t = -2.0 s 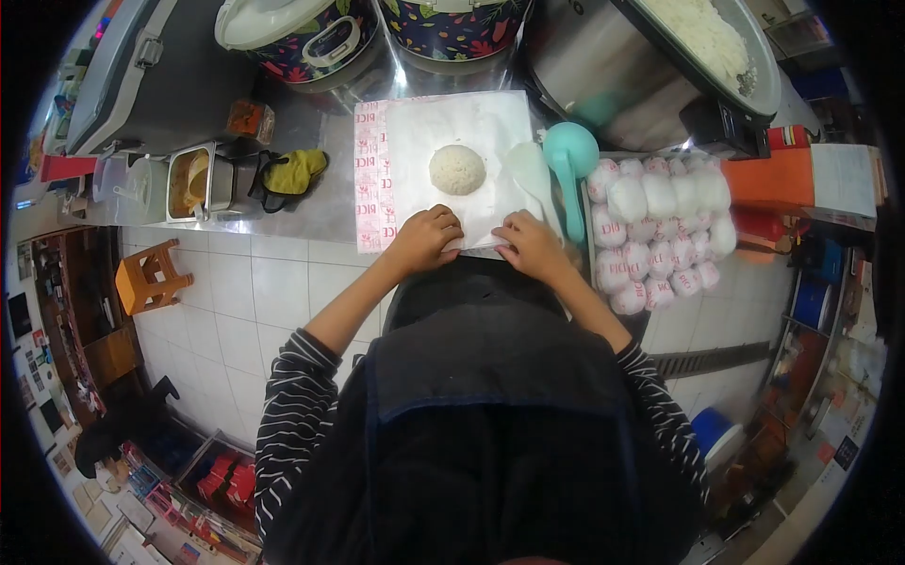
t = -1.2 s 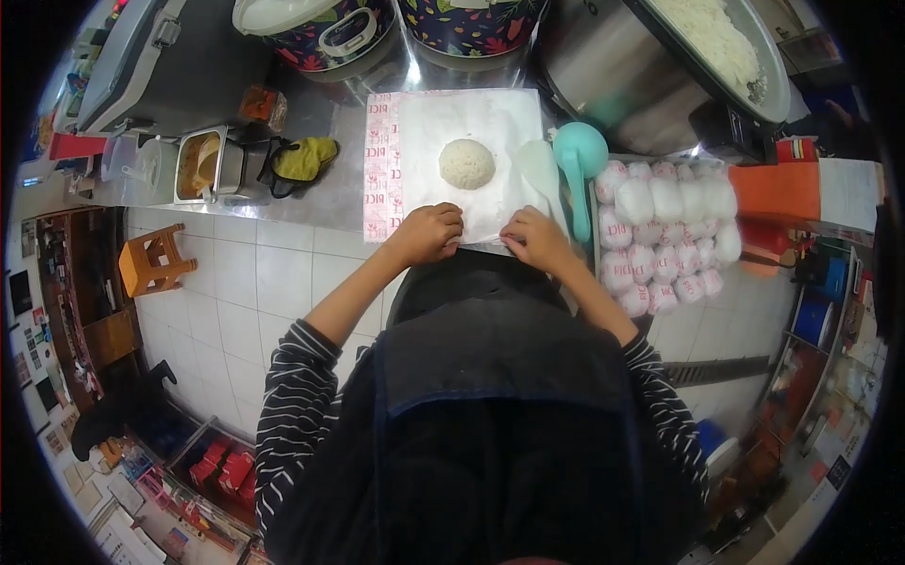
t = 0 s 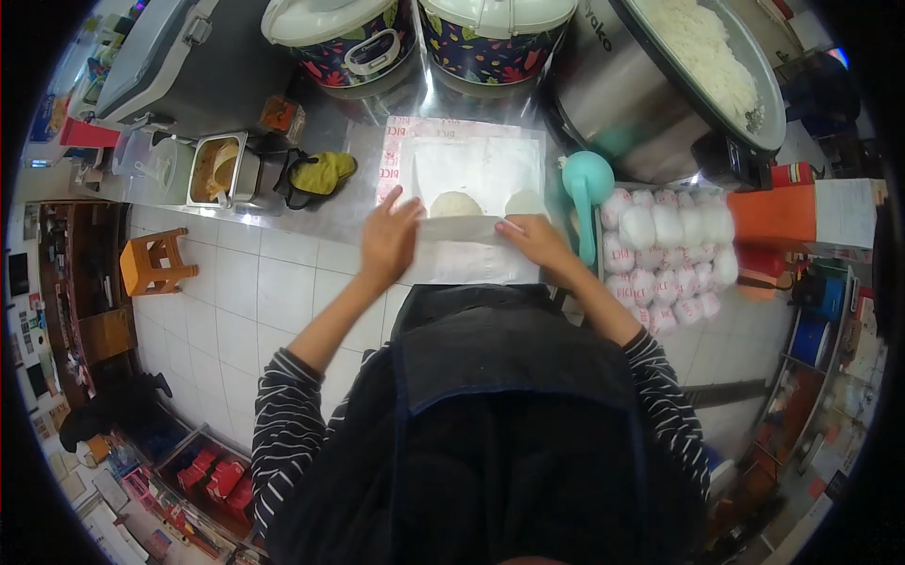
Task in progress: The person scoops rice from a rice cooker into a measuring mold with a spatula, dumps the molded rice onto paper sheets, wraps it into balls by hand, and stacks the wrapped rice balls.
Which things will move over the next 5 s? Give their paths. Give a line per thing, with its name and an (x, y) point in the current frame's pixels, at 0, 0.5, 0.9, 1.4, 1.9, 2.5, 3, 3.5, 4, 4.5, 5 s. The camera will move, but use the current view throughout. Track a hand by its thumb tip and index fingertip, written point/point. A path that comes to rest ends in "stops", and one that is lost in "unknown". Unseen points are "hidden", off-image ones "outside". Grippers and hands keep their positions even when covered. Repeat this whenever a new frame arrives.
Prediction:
rice ball in white paper: (455, 212) (450, 211) (445, 211) (444, 214) (442, 212) (451, 209) (453, 205) (453, 205) (456, 209) (460, 190) (474, 175)
left hand: (421, 229)/(424, 213) (475, 258)/(481, 216) (448, 232)/(457, 208) (424, 209)/(454, 193) (412, 208)/(418, 184) (432, 240)/(440, 225) (432, 234)/(428, 219) (428, 209)/(423, 185) (436, 225)/(439, 214) (443, 194)/(434, 200) (468, 188)/(469, 177)
right hand: (500, 228)/(508, 238) (473, 159)/(478, 149) (467, 167)/(469, 159) (464, 227)/(451, 225) (468, 226)/(462, 223) (486, 232)/(479, 221) (492, 206)/(489, 200) (484, 192)/(483, 179) (484, 221)/(482, 207) (478, 185)/(484, 190) (478, 186)/(483, 175)

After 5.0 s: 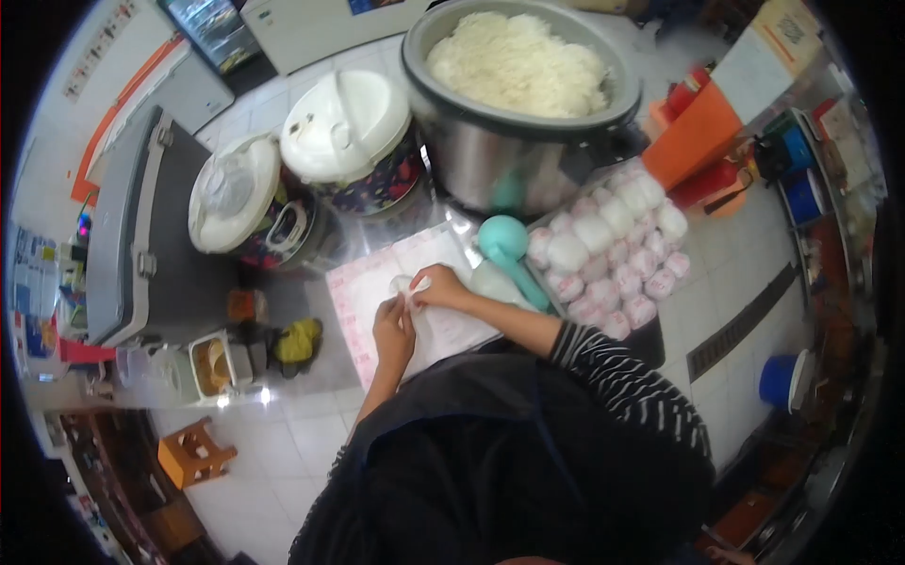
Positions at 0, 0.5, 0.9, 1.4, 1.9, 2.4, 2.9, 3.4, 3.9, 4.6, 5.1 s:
teal rice mold scoop: (503, 242) (503, 242) (503, 242) (503, 242) (487, 245) (504, 76) (498, 62) (519, 99) (528, 65) (545, 24) (550, 28)
white rice spatula: (493, 282) (493, 282) (493, 282) (493, 282) (493, 282) (493, 282) (444, 255) (371, 257) (392, 83) (520, 31) (543, 15)
rice ball in white paper: (407, 292) (394, 291) (412, 270) (651, 232) stops
rice ball in white paper: hidden hidden hidden hidden hidden hidden hidden hidden (520, 63) (533, 8) (547, 9)
left hand: (406, 307)/(402, 298) (404, 302)/(386, 288) (381, 286)/(385, 271) (424, 315)/(403, 285) (520, 321)/(527, 311) (520, 299)/(528, 288) (454, 299)/(448, 287) (365, 296)/(383, 303) (368, 127)/(388, 144) (500, 44)/(493, 66) (509, 26)/(515, 40)
right hand: (415, 300)/(416, 288) (400, 298)/(399, 291) (406, 281)/(418, 267) (657, 228)/(673, 237) (506, 282)/(509, 254) (571, 78)/(568, 50) (527, 51)/(527, 51) (551, 85)/(557, 81) (572, 65)/(571, 78) (576, 42)/(582, 61) (581, 50)/(585, 66)

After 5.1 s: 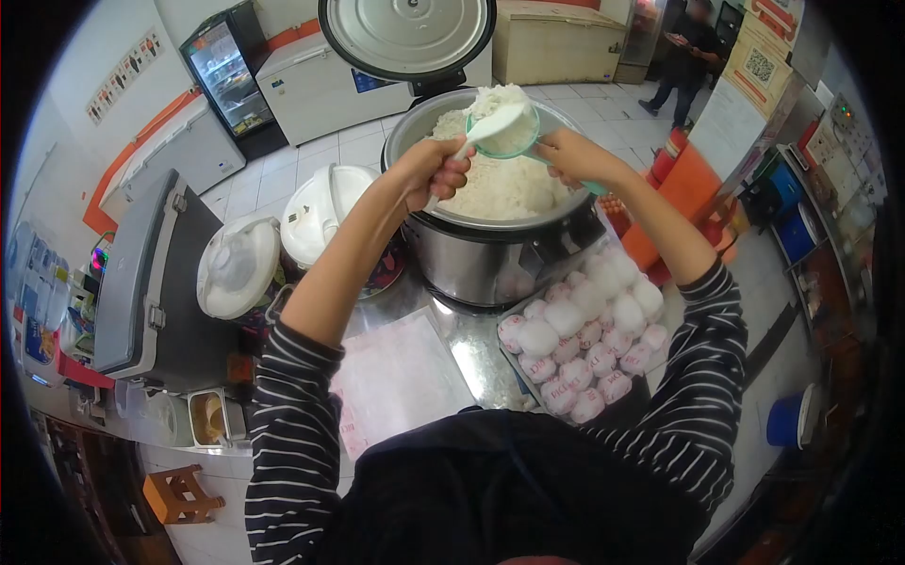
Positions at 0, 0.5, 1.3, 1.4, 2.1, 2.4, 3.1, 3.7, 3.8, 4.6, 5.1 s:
teal rice mold scoop: (509, 130) (561, 122) (400, 398) (397, 397) (464, 334) (472, 334) stops
white rice spatula: (492, 126) (460, 125) (281, 390) (295, 396) (474, 365) stops
rice ball in white paper: (503, 113) (558, 122) hidden hidden (395, 398) stops
left hand: (463, 140)/(467, 154) (431, 140)/(426, 143) (279, 426)/(295, 423) (292, 433)/(307, 429) (431, 446)/(430, 427) (422, 447)/(422, 438) (416, 442)/(416, 439) (403, 427)/(399, 421) (395, 426)/(390, 417) (369, 457)/(365, 455) (378, 465)/(384, 465)
right hand: (533, 152)/(539, 165) (583, 153)/(585, 167) (425, 403)/(395, 396) (422, 402)/(390, 393) (468, 378)/(470, 334) (465, 392)/(452, 374) (512, 438)/(508, 435) (421, 412)/(422, 407) (424, 412)/(423, 404) (415, 439)/(417, 433) (391, 460)/(387, 454)

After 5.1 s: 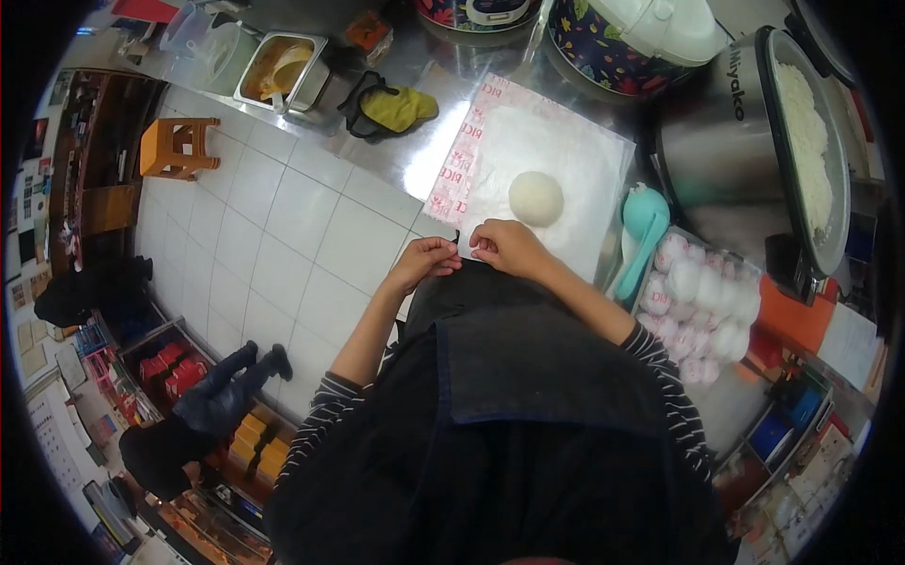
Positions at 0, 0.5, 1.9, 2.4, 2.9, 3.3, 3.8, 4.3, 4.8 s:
left hand: (452, 246)/(456, 250) (456, 246)/(461, 249) (477, 235)/(490, 229) (524, 240)/(549, 223) (532, 253)/(551, 208) (533, 251)/(554, 211) (494, 145)/(484, 117) (505, 144)/(505, 139) (501, 157)/(499, 155)
right hand: (478, 256)/(479, 246) (468, 245)/(474, 245) (571, 256)/(567, 252) (573, 221)/(583, 231) (546, 136)/(549, 123) (545, 131)/(549, 124) (544, 137)/(551, 132) (552, 150)/(558, 145) (526, 166)/(513, 152)

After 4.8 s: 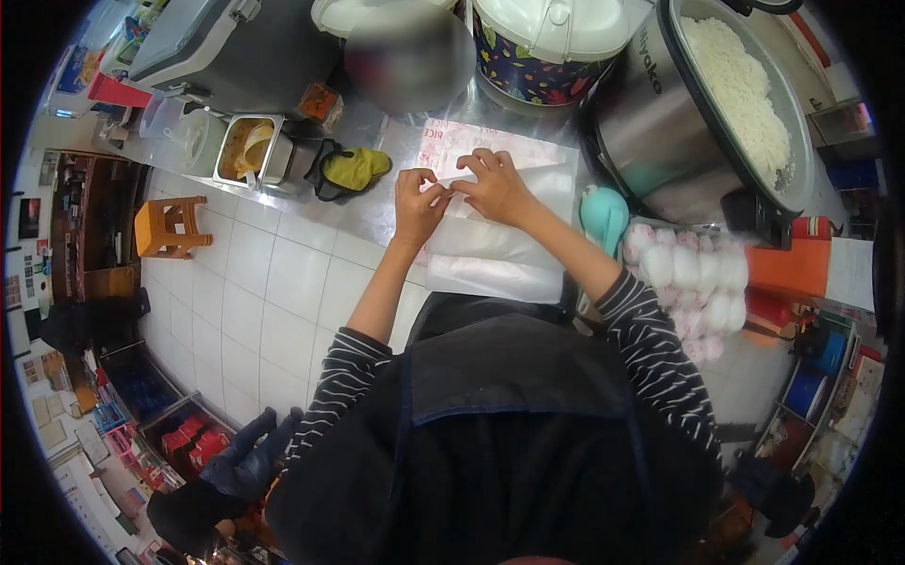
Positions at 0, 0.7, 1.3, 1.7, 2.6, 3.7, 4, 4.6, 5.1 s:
rice ball in white paper: (488, 230) (488, 224) (490, 225) (491, 231) (493, 229) (497, 214) (498, 213) (494, 203) (507, 195)
left hand: (448, 194)/(444, 193) (447, 196)/(445, 190) (443, 202)/(437, 196) (458, 247)/(471, 239) (469, 239)/(463, 220) (479, 218)/(465, 216) (490, 212)/(484, 210) (494, 210)/(484, 195) (495, 191)/(501, 189)
right hand: (471, 197)/(456, 187) (482, 192)/(470, 173) (517, 193)/(513, 190) (516, 249)/(514, 248) (522, 234)/(528, 221) (518, 222)/(526, 217) (502, 217)/(513, 214) (507, 208)/(505, 199) (504, 212)/(521, 195)

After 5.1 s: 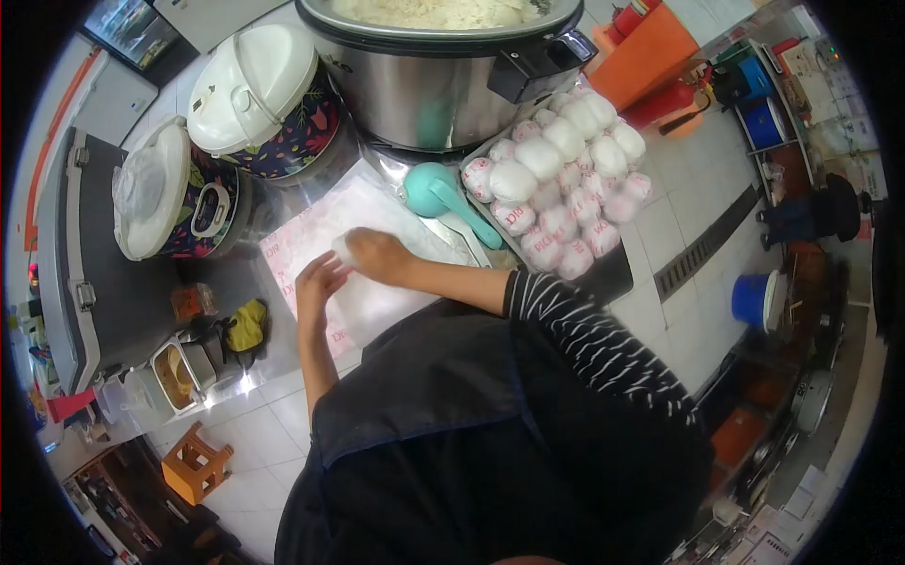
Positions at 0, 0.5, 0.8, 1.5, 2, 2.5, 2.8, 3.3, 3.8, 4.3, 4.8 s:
teal rice mold scoop: (431, 191) (431, 191) (431, 189) outside (411, 9) (443, 18) outside outside outside (432, 122) (369, 254)
white rice spatula: (458, 230) (458, 230) (458, 230) (458, 230) (377, 207) (260, 190) outside outside outside (238, 81) (251, 287)
rice ball in white paper: (348, 250) (584, 174) stops
white paper sheet: (379, 226) (379, 246) (367, 237) stops
left hand: (326, 264)/(334, 254) (364, 270)/(334, 243) (442, 273)/(446, 255) (482, 236)/(485, 231) (396, 256)/(381, 246) (265, 252)/(273, 238) (270, 10)/(298, 28) outside outside (216, 151)/(228, 163) (274, 328)/(282, 321)
right hand: (354, 267)/(352, 243) (599, 168)/(618, 172) (459, 215)/(462, 180) outside outside outside outside outside outside (471, 164)/(443, 159) (394, 259)/(370, 241)

